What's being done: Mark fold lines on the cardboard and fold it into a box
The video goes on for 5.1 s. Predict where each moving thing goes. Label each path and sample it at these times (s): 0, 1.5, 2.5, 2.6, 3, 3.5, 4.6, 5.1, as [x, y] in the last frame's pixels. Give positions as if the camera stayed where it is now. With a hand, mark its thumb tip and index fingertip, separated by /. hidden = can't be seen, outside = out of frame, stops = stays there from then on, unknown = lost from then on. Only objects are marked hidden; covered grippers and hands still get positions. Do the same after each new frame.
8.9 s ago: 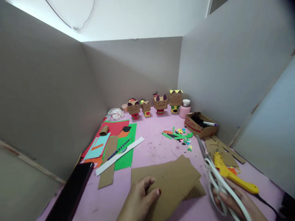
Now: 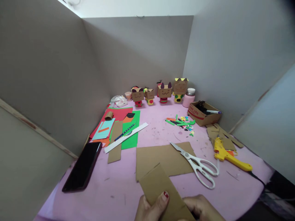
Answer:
folded brown cardboard strip: hidden hidden [163, 199] [163, 195] [164, 188] [162, 182] [166, 189] [167, 187]

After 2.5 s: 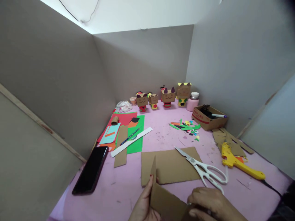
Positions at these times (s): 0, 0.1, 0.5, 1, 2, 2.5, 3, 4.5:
folded brown cardboard strip: [170, 204] [169, 200] [170, 194] [168, 187] [173, 194] [173, 192] [190, 189] [187, 200]
left hand: [156, 175]/[161, 182] [152, 173]/[159, 176] [152, 174]/[158, 172] [154, 176]/[150, 166] [153, 178]/[163, 178] unknown
right hand: [187, 209]/[191, 217] [187, 204]/[191, 212] [189, 198]/[191, 207] unknown

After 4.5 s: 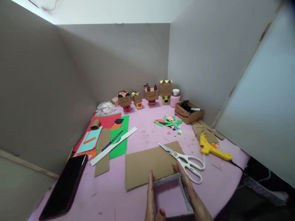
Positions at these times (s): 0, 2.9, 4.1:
folded brown cardboard strip: [171, 196] [143, 137] [144, 137]
left hand: [163, 206]/[152, 172] [131, 131]/[133, 128] [132, 132]/[134, 126]

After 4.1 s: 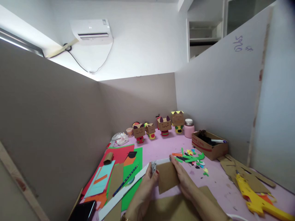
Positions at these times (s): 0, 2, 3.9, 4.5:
left hand: [153, 167]/[153, 159] [159, 185]/[153, 163] [148, 163]/[149, 160] [144, 165]/[149, 161]
right hand: [173, 157]/[168, 153] [170, 151]/[166, 147] [170, 155]/[164, 152] [165, 168]/[165, 155]

